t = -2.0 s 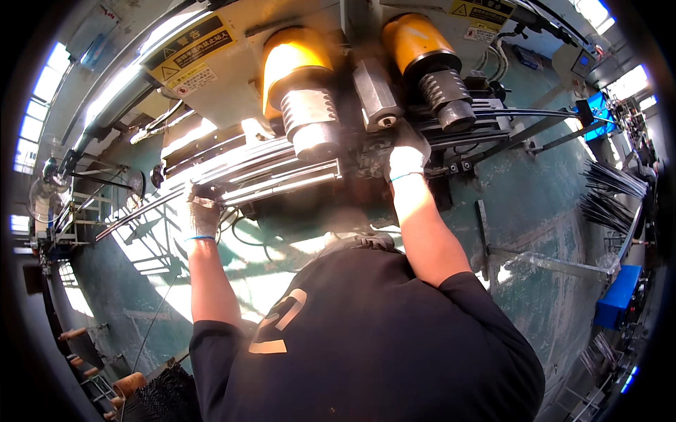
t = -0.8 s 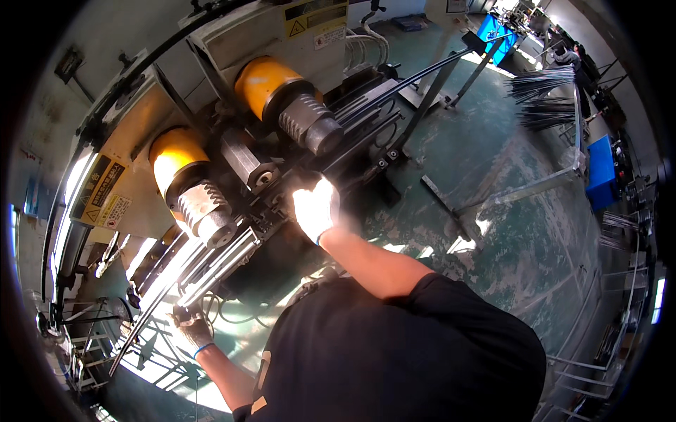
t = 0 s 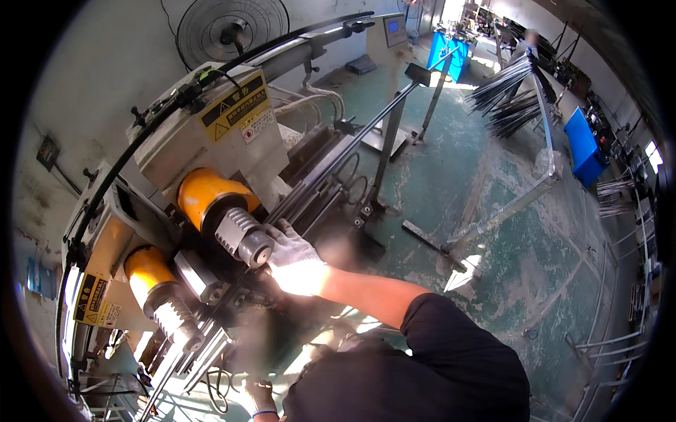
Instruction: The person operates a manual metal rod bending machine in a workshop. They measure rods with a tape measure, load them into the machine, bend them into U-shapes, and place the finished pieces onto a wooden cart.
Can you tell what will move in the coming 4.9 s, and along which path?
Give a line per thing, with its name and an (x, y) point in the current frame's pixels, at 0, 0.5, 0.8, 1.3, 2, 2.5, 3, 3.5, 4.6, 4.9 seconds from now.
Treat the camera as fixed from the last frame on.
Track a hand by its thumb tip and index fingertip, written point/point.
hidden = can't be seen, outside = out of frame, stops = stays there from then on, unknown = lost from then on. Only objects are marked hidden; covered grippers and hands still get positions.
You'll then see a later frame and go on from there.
black metal rod: (238, 269) (234, 282) (225, 295) stops
black metal rod: (240, 271) (237, 284) (227, 297) stops
left hand: (244, 374)/(250, 376) (262, 377)/(266, 378) (271, 405)/(275, 405) outside (269, 419)/(270, 418) outside (291, 408)/(292, 407) (289, 406)/(290, 405) (85, 380)/(86, 372) unknown
right hand: (261, 276)/(257, 244) (307, 203)/(309, 175) (349, 210)/(363, 195) (403, 360)/(411, 355) (333, 321)/(341, 323) (376, 349)/(384, 343) (359, 335)/(365, 333) (376, 336)/(379, 333) (303, 54)/(310, 37) (131, 41)/(153, 24)

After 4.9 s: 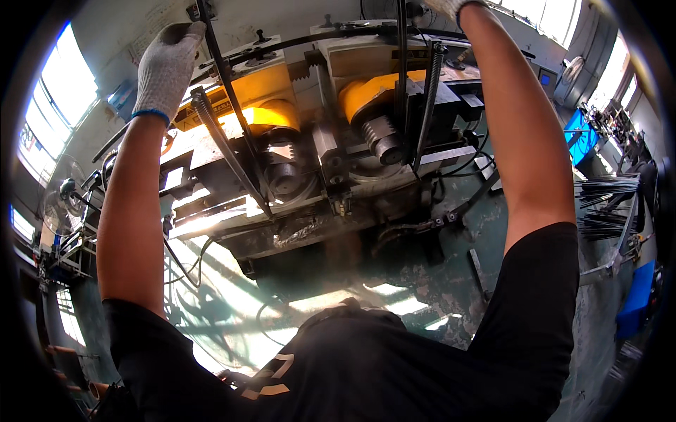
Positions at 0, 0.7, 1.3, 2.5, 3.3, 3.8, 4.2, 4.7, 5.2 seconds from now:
black metal rod: (336, 177) (339, 183) (337, 178) (337, 177) (352, 238) (339, 348) (324, 393) (344, 414) outside
black metal rod: (336, 179) (339, 186) (337, 180) (337, 179) (353, 241) (340, 350) (326, 394) (348, 413) outside
left hand: (200, 28)/(196, 27) (222, 6)/(215, 10) (219, 1)/(213, 4) (195, 14)/(192, 21) (175, 66)/(169, 72) (187, 366)/(180, 352) outside/(197, 417) outside outside
right hand: outside outside outside outside outside/(449, 12) (394, 285)/(399, 276) (497, 67)/(493, 62) (409, 19)/(413, 16) (359, 19)/outside

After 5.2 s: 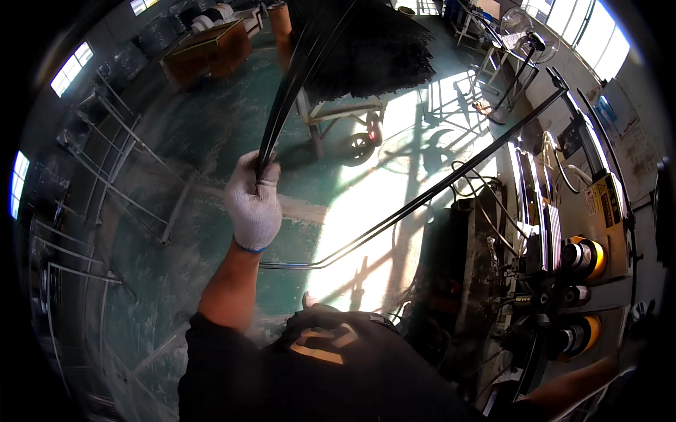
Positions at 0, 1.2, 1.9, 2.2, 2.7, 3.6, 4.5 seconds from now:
black metal rod: (277, 266) (188, 90) (199, 41) (207, 36) (210, 26) (224, 30) (220, 39)
black metal rod: (277, 268) (188, 90) (198, 41) (207, 36) (210, 25) (228, 31) (227, 39)
left hand: (274, 165)/(271, 154) (132, 94)/(131, 98) (171, 40)/(170, 41) (185, 45)/(184, 45) (189, 27)/(189, 28) (207, 44)/(205, 46) (201, 45)/(199, 47)

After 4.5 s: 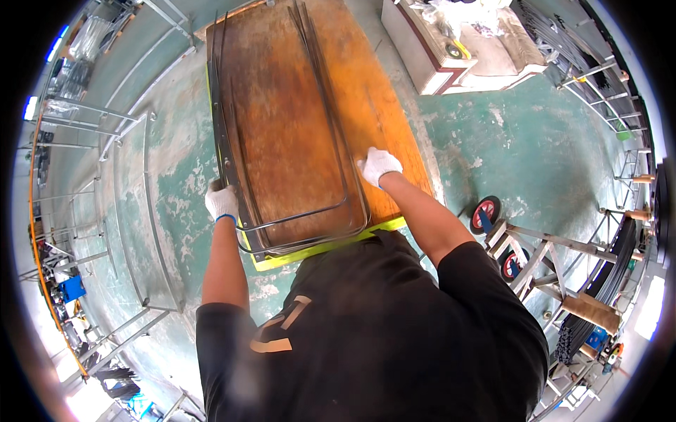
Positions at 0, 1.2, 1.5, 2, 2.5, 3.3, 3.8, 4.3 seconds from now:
black metal rod: (296, 218) (268, 219) (277, 214) (299, 214) (301, 215) (320, 215) stops
black metal rod: (306, 243) (272, 246) (280, 244) (305, 234) (309, 236) (327, 233) stops
pair of U-shaped black rods: (314, 238) (378, 230) (409, 237) (494, 250) (503, 197) (423, 184) (401, 203) (402, 207)
left hand: (231, 186)/(228, 179) (207, 188)/(204, 179) (213, 188)/(212, 180) (241, 191)/(239, 185) (248, 169)/(246, 164) (339, 169)/(336, 162) (347, 162)/(346, 157) (306, 180)/(305, 173)
right hand: (362, 161)/(372, 160) (385, 134)/(389, 142) (417, 131)/(420, 140) (553, 145)/(547, 153) (517, 144)/(515, 145) (414, 155)/(413, 157) (393, 191)/(389, 185) (417, 167)/(418, 164)

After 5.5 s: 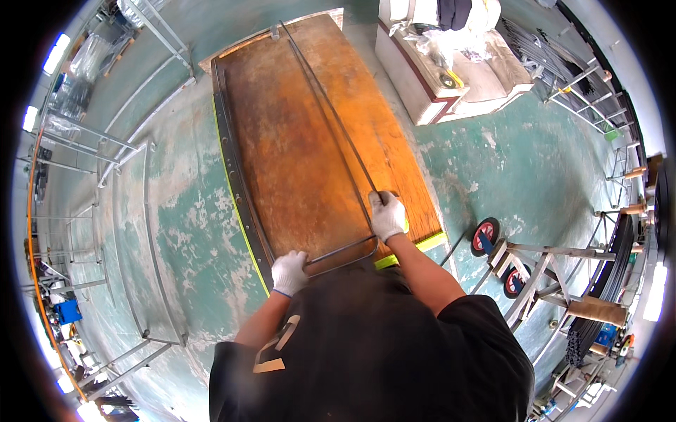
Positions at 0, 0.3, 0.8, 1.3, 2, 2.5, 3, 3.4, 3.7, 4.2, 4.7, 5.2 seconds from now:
black metal rod: (338, 251) (354, 263) (442, 333) outside outside outside outside hidden hidden hidden hidden hidden
green tape measure: (406, 225) (406, 225) (406, 225) (406, 225) (406, 225) (406, 225) (403, 221) (351, 262) (286, 302) (250, 324) (257, 318) (263, 318)
left hand: (304, 265)/(304, 259) (312, 267)/(313, 266) (419, 285)/(425, 287) (486, 392)/(490, 404) outside (400, 332)/(406, 333) (315, 290)/(317, 279) (310, 310)/(298, 287) (297, 307)/(285, 286) (260, 326)/(251, 314) (268, 322)/(259, 310) (272, 322)/(261, 310)
right hand: (373, 193)/(375, 199) (407, 213)/(406, 217) (481, 350)/(476, 344) outside outside outside (403, 245)/(397, 221) (335, 271)/(344, 257) (286, 303)/(294, 291) (319, 293)/(312, 277) (313, 291)/(310, 277) (296, 290)/(298, 277)

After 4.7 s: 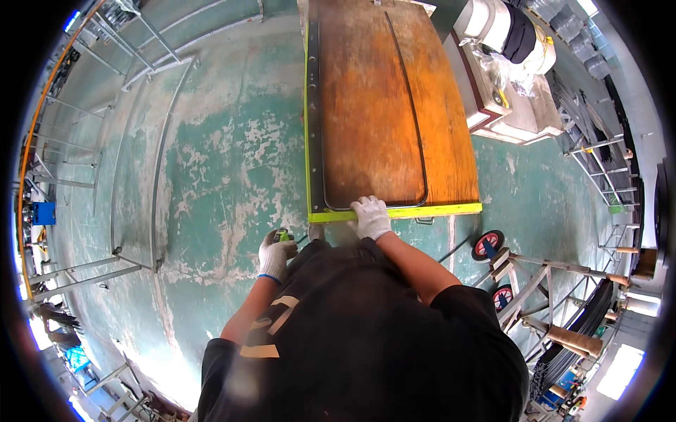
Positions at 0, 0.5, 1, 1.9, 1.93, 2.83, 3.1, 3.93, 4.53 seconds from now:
black metal rod: (375, 206) (376, 206) (395, 191) (379, 204) stops
green tape measure: (281, 236) (287, 239) (285, 238) (293, 227) (292, 228) (291, 227) (293, 222) (304, 224) (301, 225)
left hand: (293, 243)/(284, 230) (297, 246)/(286, 231) (295, 242)/(285, 230) (302, 234)/(291, 221) (301, 234)/(291, 222) (302, 233)/(292, 220) (302, 229)/(295, 216) (292, 205)/(308, 207) (310, 227)/(306, 229)
right hand: (350, 224)/(352, 208) (334, 218)/(339, 206) (456, 165)/(447, 146) (345, 221)/(342, 205) (343, 223)/(340, 209) (343, 218)/(333, 208) (343, 221)/(335, 209) (324, 206)/(325, 201) (394, 148)/(394, 155)

